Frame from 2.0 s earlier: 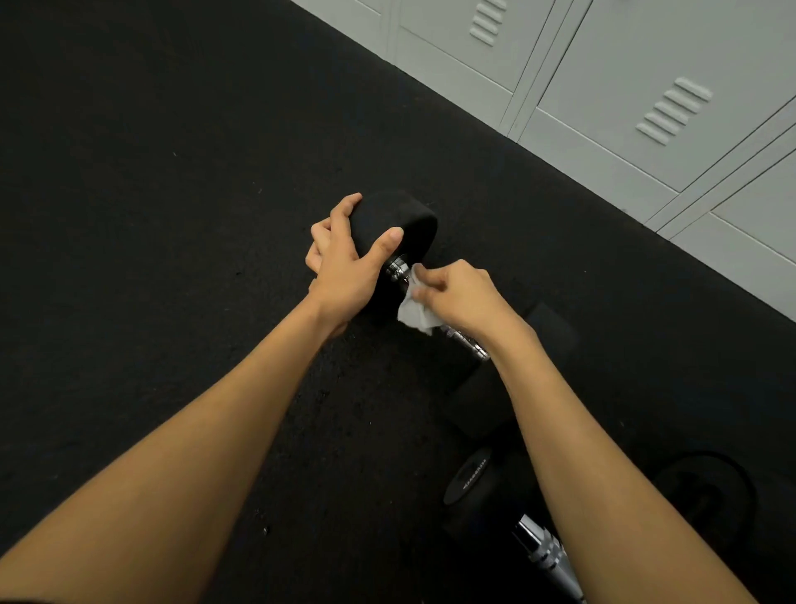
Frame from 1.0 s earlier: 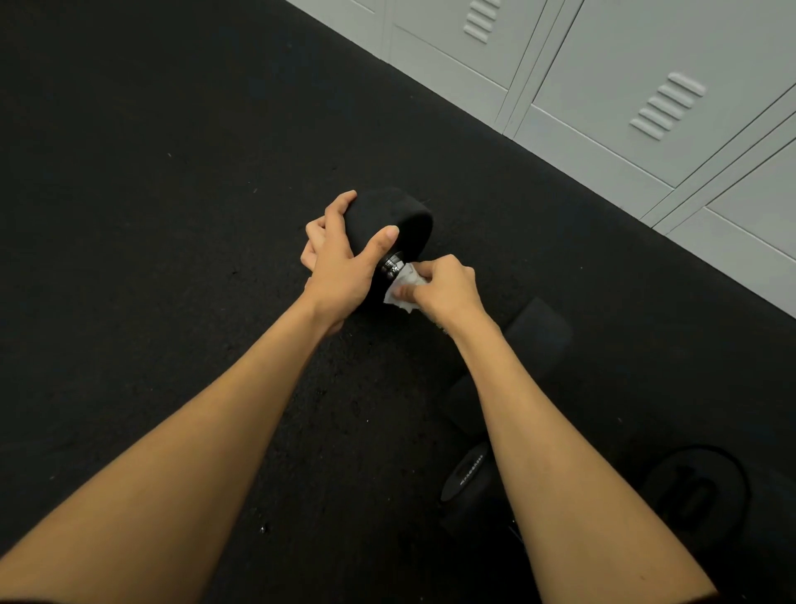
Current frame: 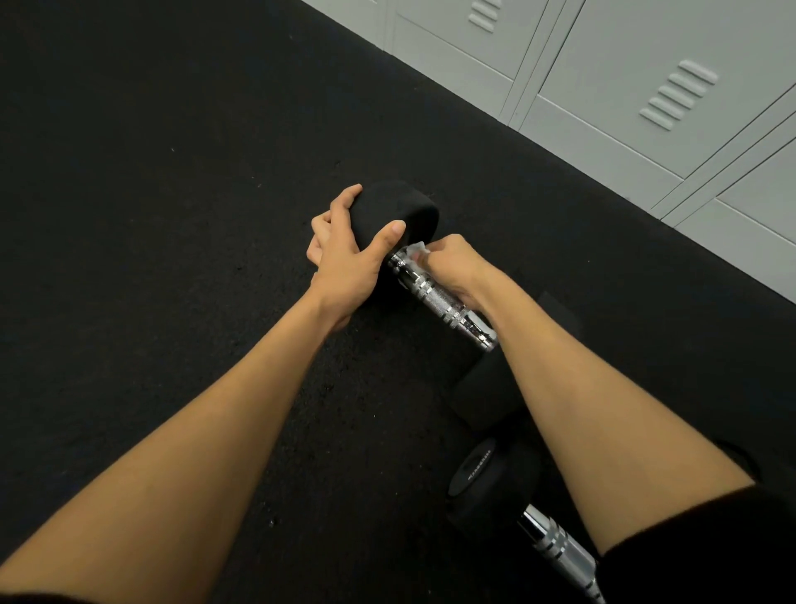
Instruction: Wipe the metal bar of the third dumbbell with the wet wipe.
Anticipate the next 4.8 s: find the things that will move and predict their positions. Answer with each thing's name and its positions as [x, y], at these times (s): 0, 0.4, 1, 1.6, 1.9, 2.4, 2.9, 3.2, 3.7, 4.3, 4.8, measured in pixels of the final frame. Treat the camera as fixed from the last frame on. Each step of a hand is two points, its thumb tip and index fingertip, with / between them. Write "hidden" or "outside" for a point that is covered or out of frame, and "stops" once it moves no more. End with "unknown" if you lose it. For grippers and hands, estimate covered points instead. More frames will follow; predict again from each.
white wet wipe: [418, 254] [454, 295] [401, 261] [407, 284] [410, 270] [414, 281] [404, 263] [396, 266] [372, 340] [446, 282] [455, 264]
left hand: [400, 219]/[359, 182] [400, 220]/[360, 183] [399, 219]/[359, 183] [400, 220]/[360, 182] [402, 219]/[362, 182] [401, 220]/[360, 181] [401, 221]/[361, 182] [401, 221]/[361, 182] [405, 220]/[362, 181] [445, 244]/[484, 277] [439, 250]/[450, 247]
right hand: [407, 244]/[410, 268] [392, 280]/[415, 254] [413, 250]/[409, 265] [407, 284]/[412, 266] [406, 262]/[406, 270] [401, 286]/[406, 272] [386, 276]/[399, 291] [405, 284]/[418, 262] [394, 343]/[384, 309] [441, 280]/[437, 277] [533, 277]/[530, 285]

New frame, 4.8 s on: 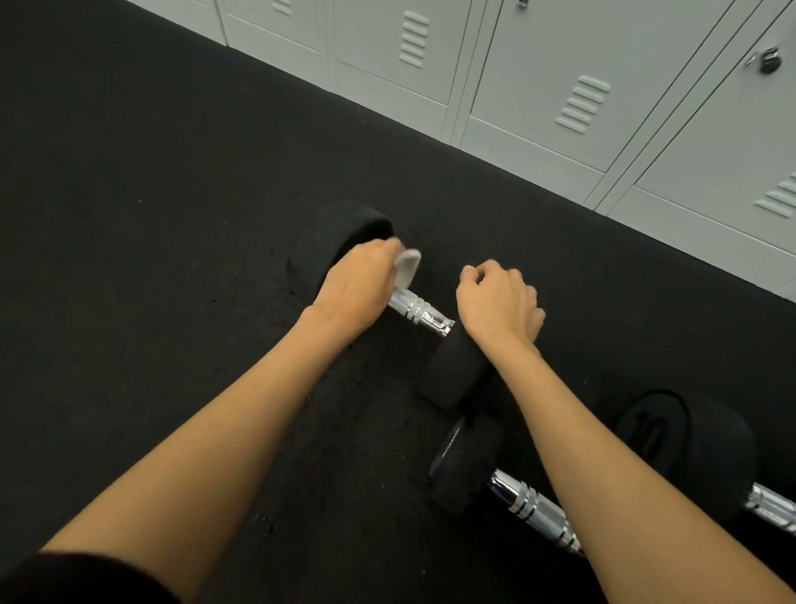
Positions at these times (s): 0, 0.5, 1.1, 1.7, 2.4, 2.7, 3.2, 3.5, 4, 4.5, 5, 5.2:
white wet wipe: [407, 266] [425, 291] [423, 300] [423, 306] [428, 328] [430, 338] [451, 302] [441, 336] [445, 332] [436, 305] [422, 348] [426, 336]
left hand: [390, 255]/[400, 253] [415, 289]/[434, 291] [431, 289]/[430, 295] [433, 302]/[434, 301] [440, 307]/[446, 297] [410, 345]/[446, 300] [452, 303]/[456, 294] [415, 335]/[451, 307] [425, 326]/[460, 305] [428, 341]/[453, 307] [420, 342]/[425, 334] [426, 324]/[436, 321]

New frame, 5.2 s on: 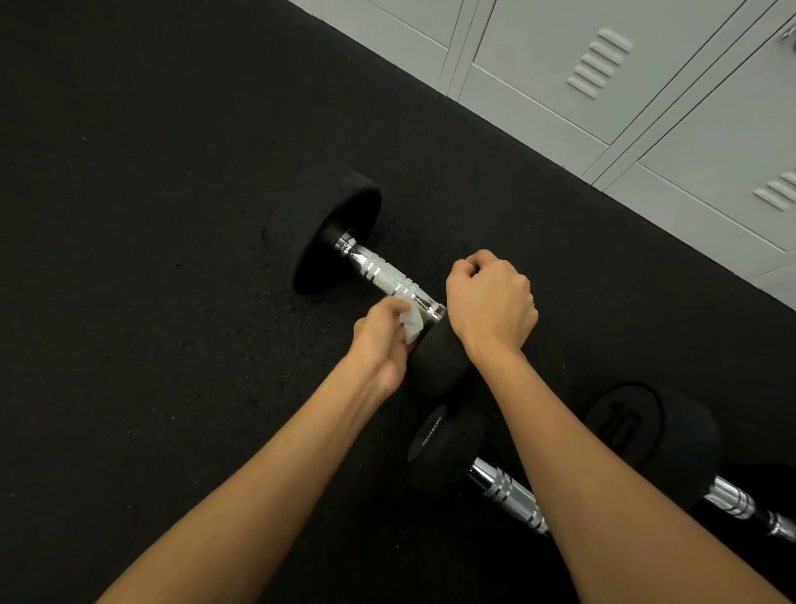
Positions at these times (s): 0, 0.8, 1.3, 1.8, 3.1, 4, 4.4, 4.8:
white wet wipe: [412, 320] [409, 311] [403, 321] [408, 303] [429, 290] [387, 300] [380, 279] [394, 297]
left hand: [413, 308]/[424, 305] [421, 329]/[433, 312] [413, 335]/[415, 327] [403, 334]/[417, 276] [429, 287]/[430, 288] [390, 311]/[398, 308] [380, 297]/[379, 289] [391, 321]/[405, 314]

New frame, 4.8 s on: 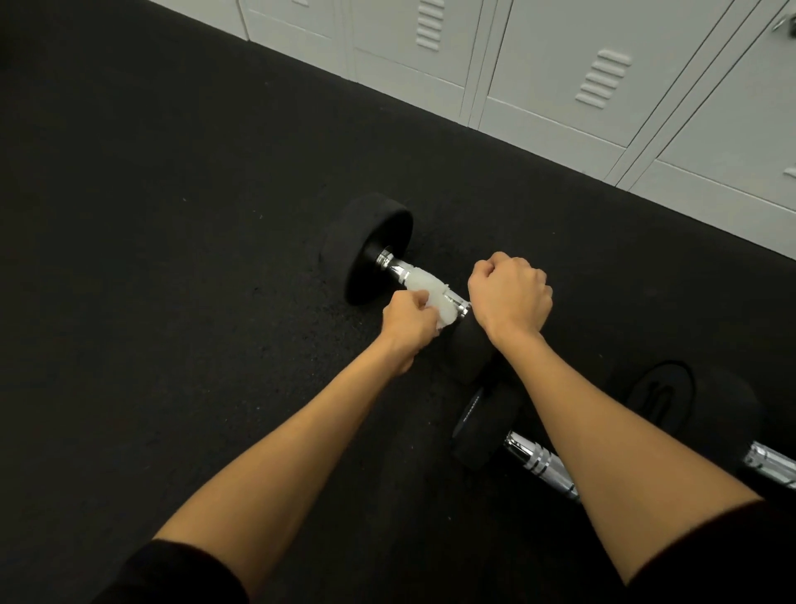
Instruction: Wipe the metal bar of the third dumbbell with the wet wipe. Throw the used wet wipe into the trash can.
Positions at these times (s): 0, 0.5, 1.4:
white wet wipe: [430, 296] [442, 253] outside
left hand: [429, 316]/[441, 311] [429, 278]/[453, 265] outside
right hand: [490, 260]/[490, 271] [501, 264]/[500, 254] outside

